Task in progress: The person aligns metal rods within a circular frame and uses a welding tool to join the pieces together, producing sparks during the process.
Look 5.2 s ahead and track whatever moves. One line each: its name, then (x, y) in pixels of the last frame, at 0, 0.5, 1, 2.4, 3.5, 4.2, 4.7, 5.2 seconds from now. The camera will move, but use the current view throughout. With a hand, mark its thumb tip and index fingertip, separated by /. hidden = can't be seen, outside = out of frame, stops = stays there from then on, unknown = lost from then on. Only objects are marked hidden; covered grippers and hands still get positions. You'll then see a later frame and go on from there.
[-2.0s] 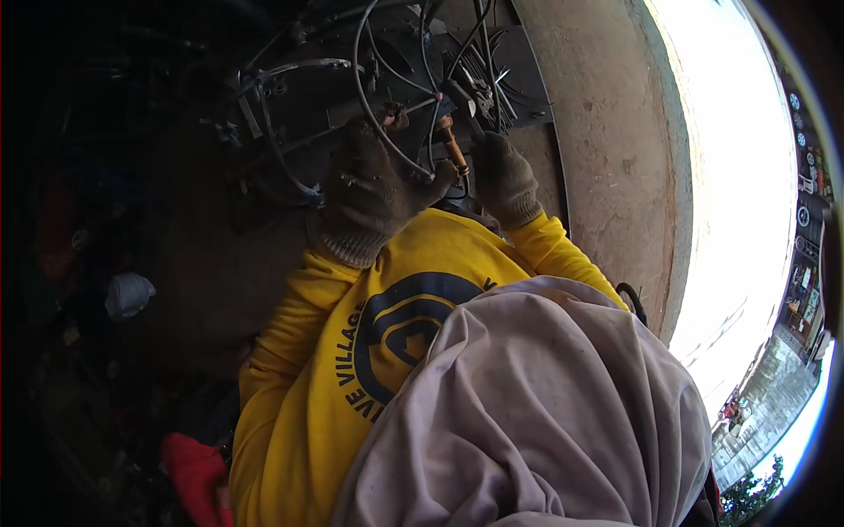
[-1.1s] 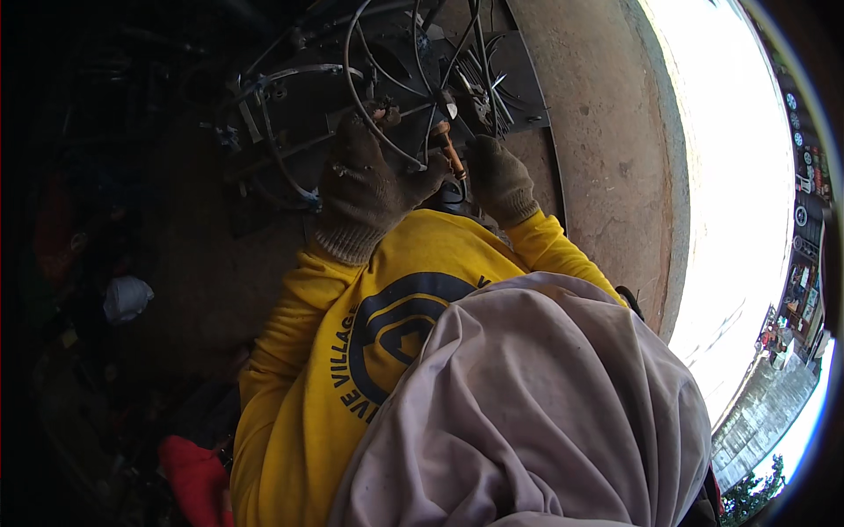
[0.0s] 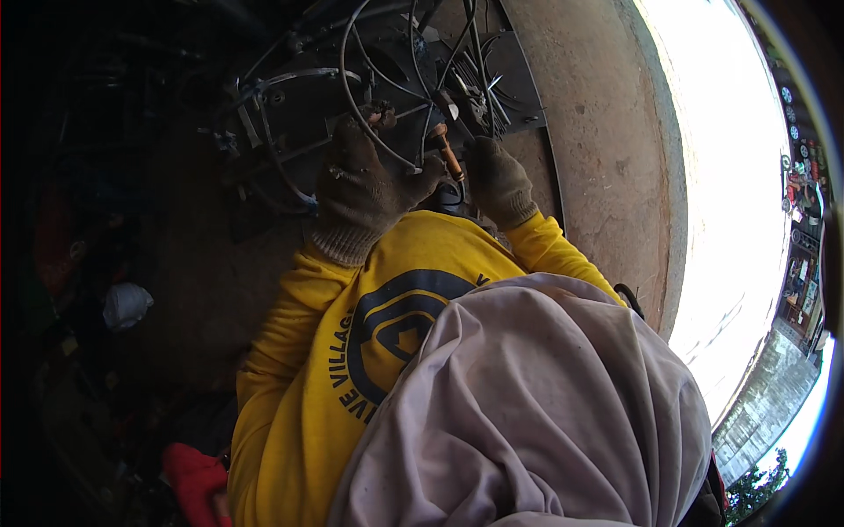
domed metal rod frame: (405, 76) (403, 78) (411, 80) (410, 82) (415, 90) stops
metal hammer: (460, 125) (467, 118) (483, 116) (465, 138) (475, 113) (488, 95) (488, 85) (488, 85)
left hand: (442, 161)/(370, 115) (444, 163)/(370, 113) (448, 167)/(375, 116) (447, 168)/(378, 119) (432, 195)/(391, 141) (435, 195)/(384, 131) (435, 194)/(383, 135) (433, 196)/(383, 141)
right hand: (465, 162)/(468, 151) (468, 159)/(470, 149) (486, 151)/(487, 137) (470, 158)/(472, 136) (477, 149)/(479, 135) (491, 136)/(490, 133) (486, 132)/(487, 122) (482, 147)/(482, 128)

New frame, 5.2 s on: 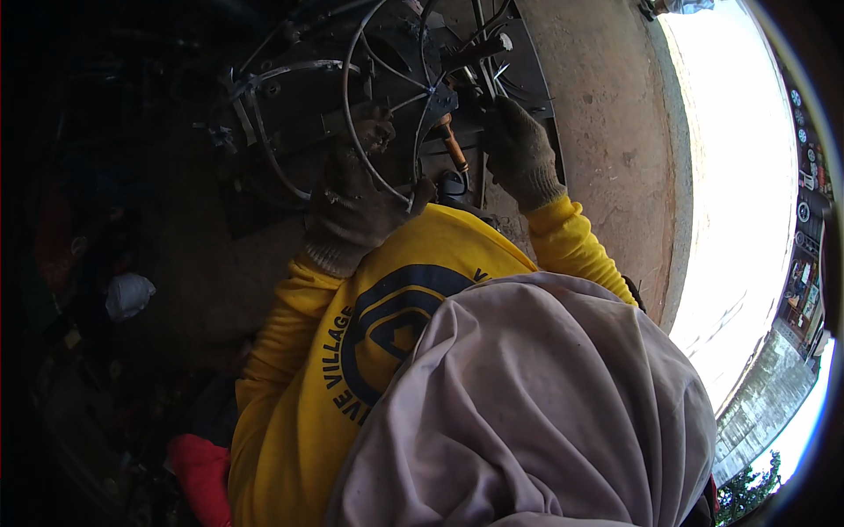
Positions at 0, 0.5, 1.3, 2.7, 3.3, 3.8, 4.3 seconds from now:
metal hammer: (485, 72) (483, 80) (461, 107) (467, 97) (475, 69) (471, 77) (465, 89)
left hand: (425, 189)/(371, 134) (425, 185)/(374, 130) (442, 167)/(362, 103) (429, 156)/(372, 95) (426, 167)/(364, 112) stops

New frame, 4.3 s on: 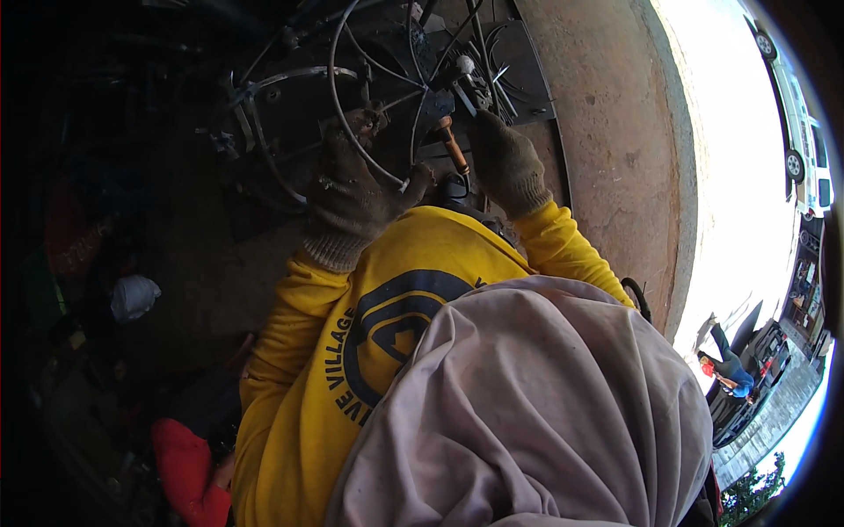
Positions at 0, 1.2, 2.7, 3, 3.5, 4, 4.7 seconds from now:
domed metal rod frame: (394, 76) (344, 66) (383, 87) (391, 85) (387, 83) stops
metal hammer: (463, 92) (522, 120) (504, 105) (496, 101) (465, 102) (458, 109) (456, 117)
left hand: (422, 169)/(361, 113) (340, 245)/(311, 177) (410, 197)/(368, 137) (418, 190)/(373, 137) (419, 182)/(376, 138) (420, 163)/(357, 117) (409, 163)/(360, 122)
right hand: (470, 135)/(474, 122) (520, 153)/(515, 141) (499, 146)/(503, 125) (491, 146)/(493, 129) (474, 147)/(475, 126) (478, 153)/(476, 124) (478, 151)/(468, 118)

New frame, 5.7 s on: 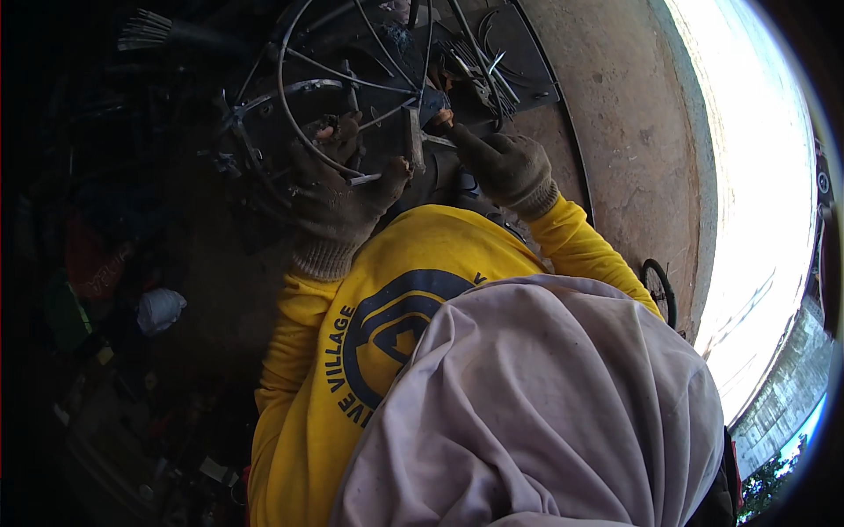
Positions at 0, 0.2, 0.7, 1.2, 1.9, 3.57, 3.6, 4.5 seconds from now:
domed metal rod frame: (367, 80) (368, 80) (369, 80) (370, 79) (371, 79) (296, 99) (296, 99) (314, 105)
metal hammer: (431, 138) (440, 111) (427, 132) (429, 117) (460, 99) (519, 104) (519, 104) (509, 114)
left hand: (406, 162)/(347, 124) (406, 162)/(357, 128) (407, 163)/(359, 123) (404, 165)/(362, 122) (405, 159)/(336, 115) (330, 265)/(282, 222) (330, 266)/(282, 224) (341, 279)/(288, 228)
right hand: (474, 158)/(453, 128) (478, 145)/(462, 114) (471, 155)/(450, 125) (463, 148)/(450, 119) (472, 134)/(466, 107) (515, 133)/(513, 127) (514, 133)/(512, 127) (505, 144)/(509, 139)

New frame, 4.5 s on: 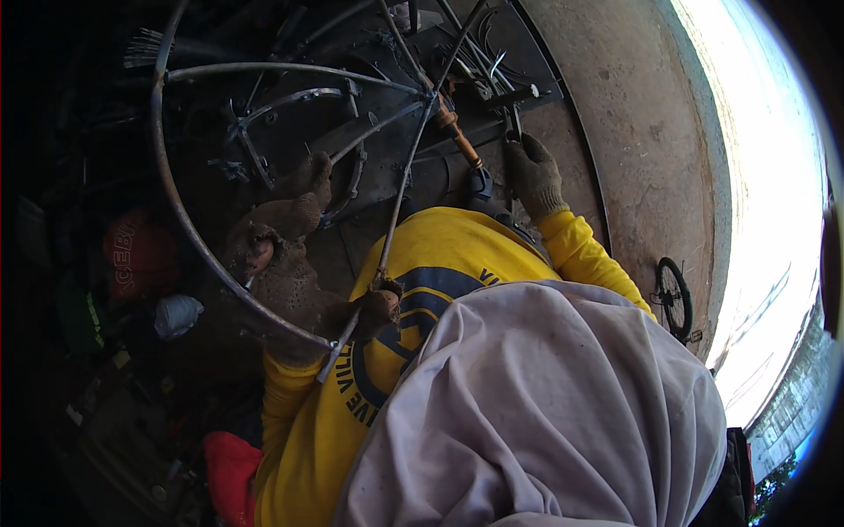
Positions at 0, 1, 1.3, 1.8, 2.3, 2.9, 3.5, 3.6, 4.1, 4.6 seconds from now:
domed metal rod frame: (314, 112) (370, 90) (383, 93) (389, 95) (389, 96) (385, 92) (383, 90) (380, 90) stops
metal hammer: (513, 113) (506, 110) (467, 113) (429, 106) (429, 97) stops
left hand: (344, 279)/(293, 230) (394, 193)/(352, 135) (415, 186)/(354, 129) (427, 188)/(370, 130) (431, 184)/(369, 128) (427, 175)/(364, 125) (423, 176)/(365, 120) (423, 176)/(362, 120) (427, 174)/(362, 122) (416, 170)/(356, 120)
right hand: (510, 143)/(514, 138) (503, 150)/(509, 136) (482, 155)/(481, 129) (472, 141)/(456, 115) (469, 135)/(455, 114) (471, 136)/(456, 115) (471, 135)/(453, 112) (468, 135)/(451, 113) (469, 134)/(451, 110) (478, 127)/(456, 113)

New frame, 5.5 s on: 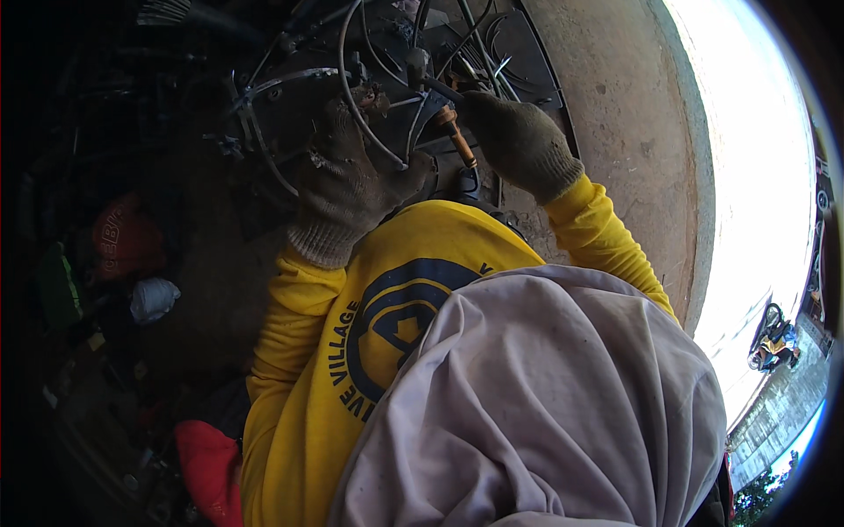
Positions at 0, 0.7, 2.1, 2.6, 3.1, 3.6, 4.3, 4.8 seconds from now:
metal hammer: (438, 86) (448, 79) (458, 82) (463, 83) (459, 77) (471, 64) (454, 90) (451, 91)
left hand: (419, 158)/(370, 97) (406, 164)/(434, 142) (420, 168)/(365, 106) (414, 177)/(377, 125) (387, 177)/(402, 153) (392, 183)/(405, 161) (397, 184)/(410, 162) (401, 173)/(403, 139)

